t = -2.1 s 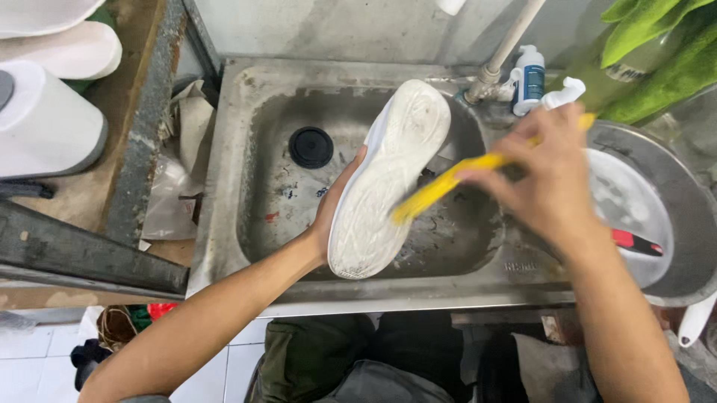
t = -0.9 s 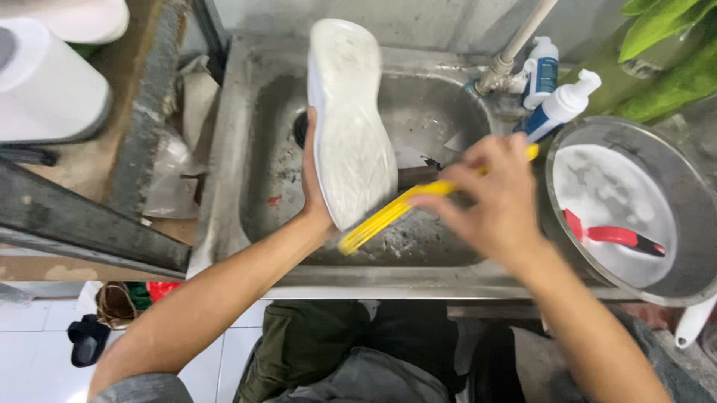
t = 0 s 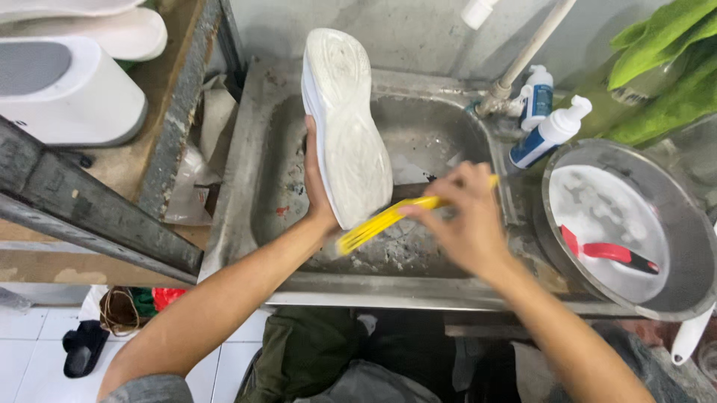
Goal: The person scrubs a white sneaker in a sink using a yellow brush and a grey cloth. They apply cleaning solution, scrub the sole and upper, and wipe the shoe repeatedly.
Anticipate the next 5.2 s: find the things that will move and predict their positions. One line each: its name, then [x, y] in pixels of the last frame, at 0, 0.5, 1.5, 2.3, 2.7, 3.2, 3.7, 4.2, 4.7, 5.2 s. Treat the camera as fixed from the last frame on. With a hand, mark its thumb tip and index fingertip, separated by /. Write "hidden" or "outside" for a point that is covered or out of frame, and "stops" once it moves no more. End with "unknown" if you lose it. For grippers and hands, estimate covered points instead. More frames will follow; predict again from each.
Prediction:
white sneaker: [346, 129] [391, 148] [401, 175] [398, 174] [396, 178] [380, 160] [389, 165] [424, 189] [433, 173] [393, 136]
yellow brush: [417, 205] [445, 198] [472, 175] [420, 218] [442, 193] [472, 175] [676, 199] [651, 258] stops
grey cloth: [633, 360] [633, 360] [633, 360] [633, 360] [633, 360] [633, 360] [633, 360] [633, 360] outside [424, 196]
left hand: [305, 128]/[340, 119] [365, 130]/[397, 129] [383, 150]/[418, 156] [386, 160]/[401, 176] [380, 153]/[402, 159] [363, 141]/[397, 150] [364, 144]/[408, 157] [408, 172]/[441, 190] [403, 154]/[427, 158] [382, 165]/[399, 162]
right hand: [404, 213]/[427, 210] [418, 213]/[450, 204] [445, 189]/[478, 182] [397, 234]/[422, 222] [420, 205]/[446, 196] [447, 182]/[475, 179] [627, 196]/[670, 203] [685, 366]/[694, 366] [706, 362]/outside [442, 129]/[486, 110]

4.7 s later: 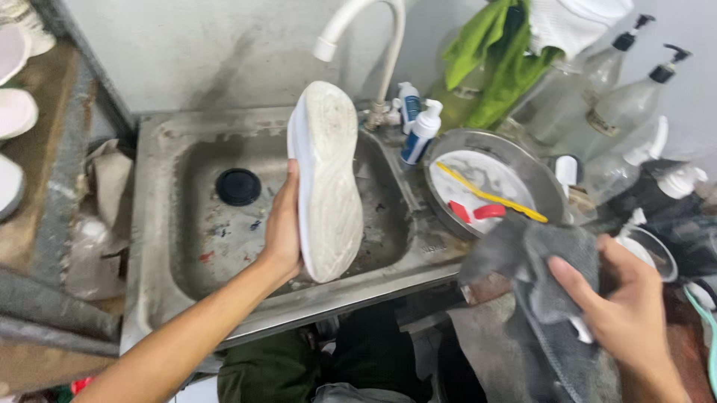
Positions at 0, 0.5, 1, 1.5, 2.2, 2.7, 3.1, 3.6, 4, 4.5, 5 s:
white sneaker: [326, 181] [285, 158] [267, 152] [236, 127] [279, 148] [271, 137] [255, 140] [289, 166] [286, 168] [279, 174] [276, 176]
grey cloth: [551, 291] [307, 198] [292, 203] [298, 248] [325, 202] [317, 249] [405, 286] [450, 285] stops
white foam pump bottle with blue label: [421, 133] [421, 133] [421, 133] [421, 133] [421, 133] [421, 133] [421, 133] [421, 133] [417, 131] [342, 189] [329, 199]
left hand: [293, 170]/[321, 170] [281, 185]/[298, 180] [250, 155]/[268, 147] [196, 122]/[235, 115] [252, 145]/[285, 137] [239, 143]/[283, 135] [215, 140]/[258, 124] [255, 161]/[297, 157] [256, 159]/[280, 156] [246, 158]/[280, 154] [235, 158]/[274, 152]
right hand: [555, 268]/[564, 265] [320, 143]/[352, 121] [303, 153]/[321, 138] [296, 248]/[314, 238] [330, 156]/[338, 154] [351, 203]/[358, 190] [419, 274]/[429, 266] [444, 172]/[464, 153] [410, 133]/[429, 117] [336, 215]/[323, 169] [331, 216]/[309, 181]

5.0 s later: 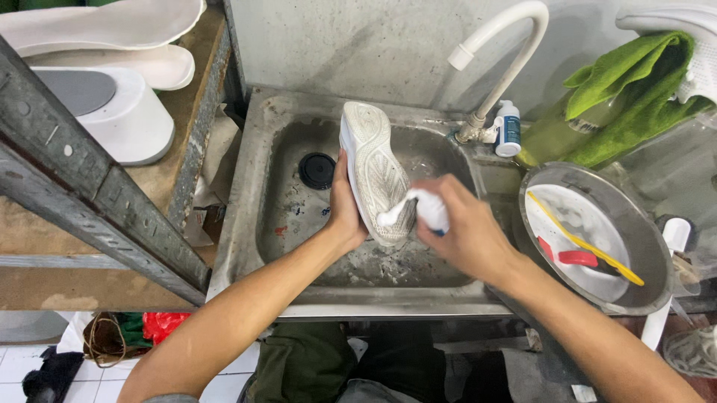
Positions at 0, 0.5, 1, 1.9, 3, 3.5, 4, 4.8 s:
white sneaker: [373, 174] [376, 172] [379, 171] [353, 145] [373, 164] [387, 177] [399, 190] [411, 198]
yellow brush: [581, 242] [580, 241] [580, 240] [619, 204] [497, 198] [455, 228] [468, 186] [460, 217]
white foam pump bottle with blue label: [430, 210] [512, 159] [531, 158] stops
left hand: [344, 149]/[373, 149] [346, 149]/[375, 148] [352, 157]/[384, 152] [321, 133]/[355, 122] [349, 149]/[385, 149] [366, 160]/[404, 163] [390, 162]/[406, 174] [400, 176]/[403, 180]
right hand: [422, 227]/[412, 187] [497, 158]/[539, 115] [580, 247]/[588, 239] [632, 235]/[636, 203] [496, 210]/[495, 195] [425, 255]/[458, 223] [436, 204]/[479, 190] [425, 240]/[461, 220]

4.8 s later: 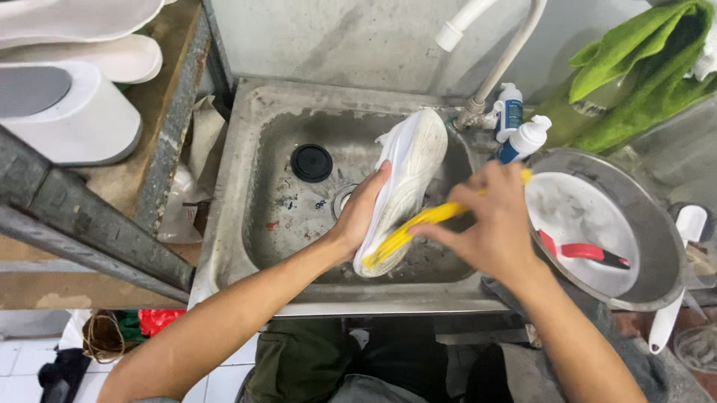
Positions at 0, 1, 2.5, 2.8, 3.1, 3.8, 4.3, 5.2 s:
white sneaker: [401, 190] [394, 182] [382, 163] [396, 172] [397, 173] [408, 180] [410, 183] [403, 191]
yellow brush: [445, 212] [425, 230] [432, 212] [442, 210] [442, 210] [456, 203] [493, 181] [471, 187]
left hand: [387, 168]/[393, 171] [378, 163]/[386, 164] [361, 147]/[390, 148] [375, 153]/[397, 161] [379, 152]/[399, 159] [397, 155]/[412, 160] [390, 160]/[413, 169] [395, 163]/[417, 177]
right hand: [414, 235]/[452, 214] [397, 253]/[438, 231] [403, 234]/[443, 215] [410, 230]/[452, 215] [410, 232]/[451, 215] [425, 225]/[462, 207] [462, 193]/[506, 188] [440, 204]/[480, 192]

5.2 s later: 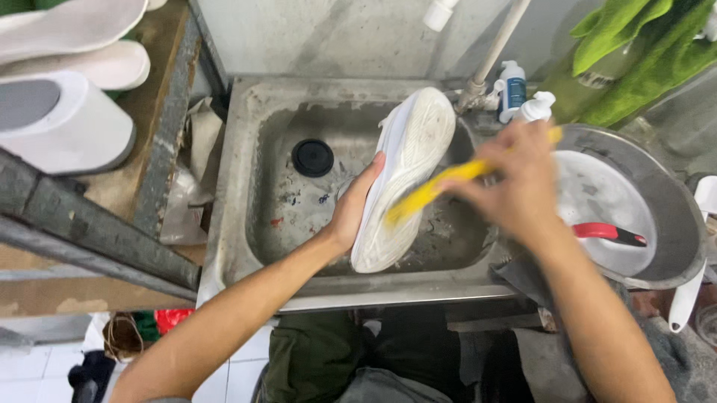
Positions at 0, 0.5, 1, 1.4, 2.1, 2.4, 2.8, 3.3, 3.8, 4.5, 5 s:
white sneaker: [400, 179] [406, 181] [402, 180] [398, 178] [389, 170] [395, 175] [397, 175] [398, 184] [395, 176] [383, 171] [393, 181]
yellow brush: [470, 170] [454, 186] [465, 175] [481, 163] [456, 179] [460, 173] [485, 156] [469, 173] [440, 194] [439, 196] [431, 196]
left hand: [389, 151]/[414, 164] [395, 157]/[420, 163] [395, 155]/[412, 154] [392, 154]/[410, 154] [378, 148]/[399, 152] [384, 147]/[402, 144] [385, 154]/[399, 148] [393, 158]/[412, 162] [384, 151]/[401, 160] [369, 142]/[396, 151] [376, 155]/[395, 170]
right hand: [440, 190]/[480, 175] [422, 205]/[465, 191] [435, 192]/[475, 180] [450, 177]/[497, 168] [427, 196]/[465, 183] [431, 189]/[469, 178] [458, 164]/[500, 163] [439, 185]/[481, 182] [411, 206]/[448, 201] [410, 211]/[447, 203] [401, 214]/[438, 202]

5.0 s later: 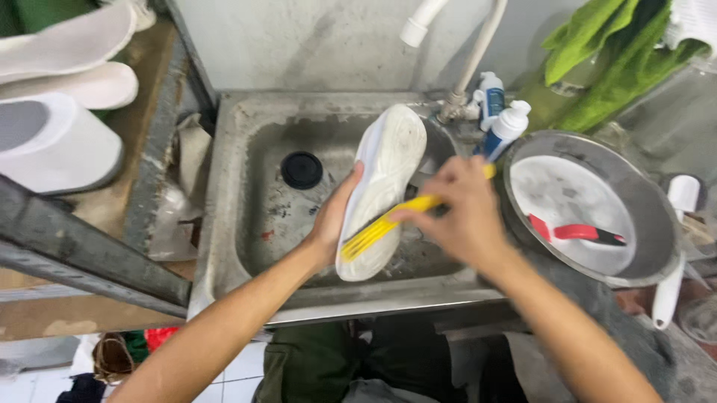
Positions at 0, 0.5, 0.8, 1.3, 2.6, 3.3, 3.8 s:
white sneaker: [380, 191] [385, 197] [380, 192] [360, 159] [373, 182] [368, 167] [380, 182]
yellow brush: [417, 205] [454, 171] [462, 169] [408, 215] [473, 166] [412, 221] [451, 183]
left hand: [361, 167]/[382, 180] [382, 171]/[392, 175] [374, 165]/[394, 186] [336, 147]/[358, 155] [357, 154]/[384, 155] [349, 153]/[375, 154] [356, 159]/[386, 162]
right hand: [388, 223]/[424, 210] [430, 182]/[466, 178] [439, 179]/[474, 176] [382, 235]/[415, 219] [448, 180]/[485, 168] [387, 243]/[425, 220] [422, 197]/[460, 186]

